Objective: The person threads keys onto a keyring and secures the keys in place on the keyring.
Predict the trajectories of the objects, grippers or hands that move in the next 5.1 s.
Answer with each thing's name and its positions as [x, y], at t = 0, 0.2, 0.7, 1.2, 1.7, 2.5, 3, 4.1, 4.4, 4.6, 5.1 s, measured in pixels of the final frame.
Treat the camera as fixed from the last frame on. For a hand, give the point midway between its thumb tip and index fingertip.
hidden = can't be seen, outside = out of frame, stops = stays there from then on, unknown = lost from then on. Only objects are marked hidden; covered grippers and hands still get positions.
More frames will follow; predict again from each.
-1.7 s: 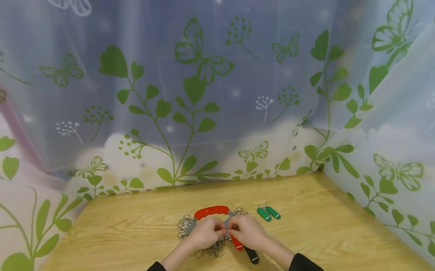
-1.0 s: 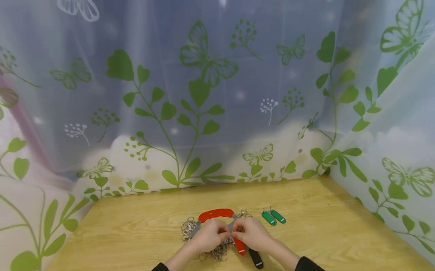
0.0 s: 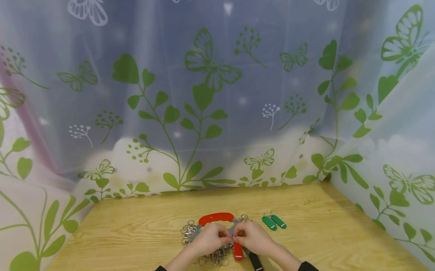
key with red tag: [238, 251] [238, 251] [239, 252] [240, 250] [240, 247] [238, 247] [239, 247] [242, 266] [244, 267] [244, 268] [242, 270]
left hand: [231, 236] [232, 239] [231, 238] [233, 238] [233, 235] [233, 236] [232, 236] [232, 249] [231, 252] [231, 252] [230, 247]
right hand: [233, 234] [233, 234] [234, 235] [235, 235] [235, 233] [236, 231] [236, 233] [240, 249] [242, 250] stops

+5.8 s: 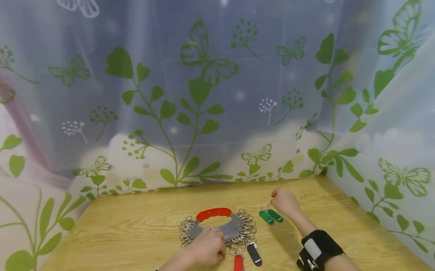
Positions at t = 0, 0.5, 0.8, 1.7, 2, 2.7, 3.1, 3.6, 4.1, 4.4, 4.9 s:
key with green tag: [275, 216] [275, 216] [276, 217] [278, 219] [273, 216] [257, 214] [251, 225] [254, 228] [254, 229] stops
left hand: [224, 251] [222, 253] [223, 253] [225, 251] [224, 242] [223, 235] [220, 238] [221, 232] stops
right hand: [270, 197] [268, 204] [267, 206] [270, 203] [268, 202] [252, 200] [241, 209] [243, 212] stops

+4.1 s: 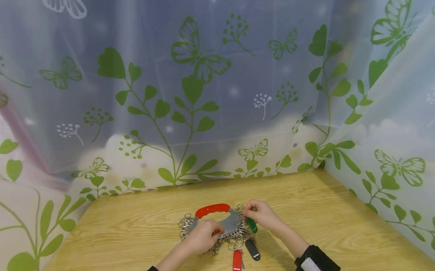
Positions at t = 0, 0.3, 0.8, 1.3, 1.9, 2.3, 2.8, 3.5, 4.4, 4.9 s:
key with green tag: [251, 224] [251, 226] [250, 227] [250, 227] [251, 227] [250, 235] [248, 238] [248, 237] [241, 243] [235, 243]
right hand: [241, 209] [241, 209] [240, 211] [240, 211] [241, 211] [235, 221] [233, 223] [234, 222] [229, 228] [225, 227]

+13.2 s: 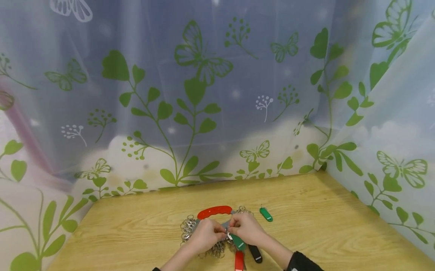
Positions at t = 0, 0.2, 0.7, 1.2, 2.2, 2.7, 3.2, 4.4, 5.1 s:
key with green tag: [239, 242] [239, 242] [238, 243] [238, 244] [238, 244] [233, 247] [223, 261] [227, 264] [227, 264]
left hand: [227, 230] [226, 230] [226, 231] [225, 229] [226, 230] [225, 227] [215, 243] [216, 247] [218, 244]
right hand: [228, 225] [228, 225] [228, 226] [228, 227] [227, 226] [228, 229] [225, 245] [257, 207] [261, 204]

